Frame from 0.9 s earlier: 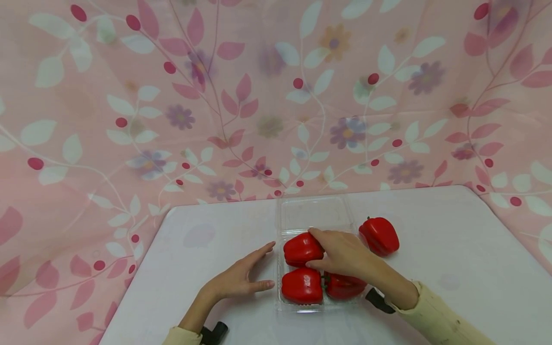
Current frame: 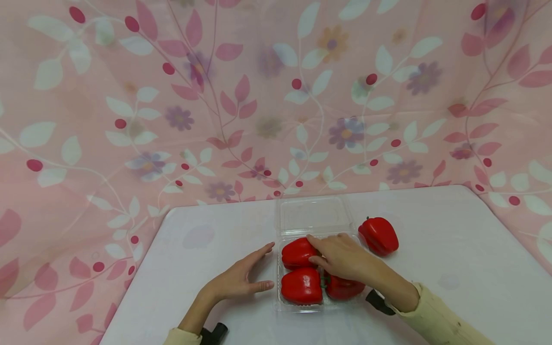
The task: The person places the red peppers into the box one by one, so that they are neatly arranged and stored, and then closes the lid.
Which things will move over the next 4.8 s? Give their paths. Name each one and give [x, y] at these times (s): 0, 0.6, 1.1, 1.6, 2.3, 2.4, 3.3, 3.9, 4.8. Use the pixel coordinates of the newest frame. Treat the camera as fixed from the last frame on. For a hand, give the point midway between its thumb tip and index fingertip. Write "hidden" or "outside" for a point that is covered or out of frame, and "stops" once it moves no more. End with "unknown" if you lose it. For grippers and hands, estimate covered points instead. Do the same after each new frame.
right hand: [310, 255] [308, 256] [314, 250] [328, 242] [351, 232] [353, 231] [370, 230] [375, 231] [380, 233]

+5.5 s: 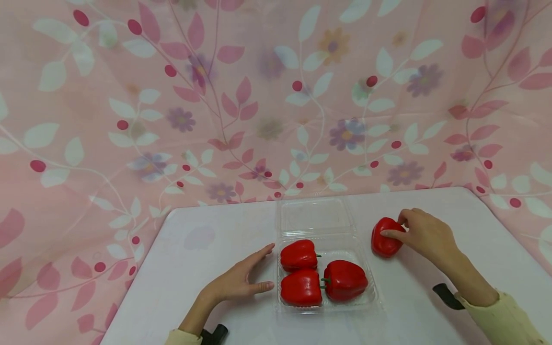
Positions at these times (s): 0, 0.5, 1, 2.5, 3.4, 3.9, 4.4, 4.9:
red bell pepper: [387, 238] [388, 236] [391, 236] [390, 236] [389, 227] [376, 226] [364, 229] [351, 232]
right hand: [392, 235] [392, 234] [394, 230] [391, 233] [390, 223] [379, 221] [366, 226] [353, 231]

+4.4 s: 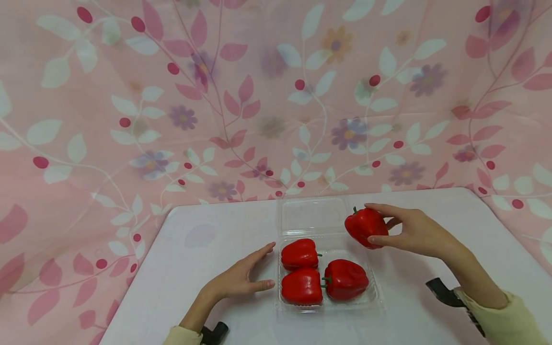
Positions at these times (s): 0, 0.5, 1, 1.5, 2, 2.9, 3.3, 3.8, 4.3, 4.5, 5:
red bell pepper: [367, 228] [354, 232] [346, 237] [344, 242] [344, 246] [344, 247] stops
right hand: [368, 226] [355, 231] [347, 238] [344, 243] [344, 247] [343, 248] [346, 249] [344, 250] stops

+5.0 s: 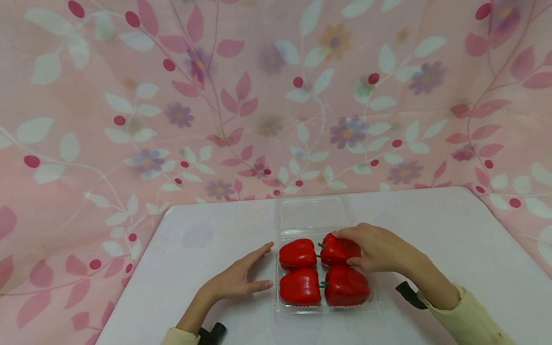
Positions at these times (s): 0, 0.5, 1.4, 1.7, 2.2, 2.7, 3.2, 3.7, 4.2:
right hand: [341, 253] [339, 256] [342, 246] [351, 229] [351, 213] [353, 205] [353, 211] stops

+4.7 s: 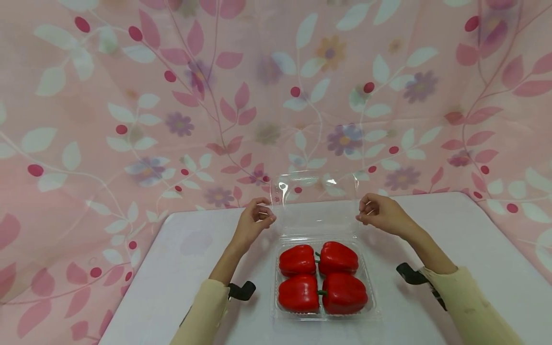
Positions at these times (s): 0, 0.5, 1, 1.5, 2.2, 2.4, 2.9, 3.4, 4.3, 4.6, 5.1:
clear plastic box's hinged lid: [316, 201] [317, 210] [322, 240] [322, 271] stops
left hand: [271, 211] [268, 227] [268, 249] [269, 273] [271, 294] [270, 297] [272, 302] stops
right hand: [359, 217] [364, 229] [370, 248] [375, 264] [387, 300] [388, 302] [387, 306] stops

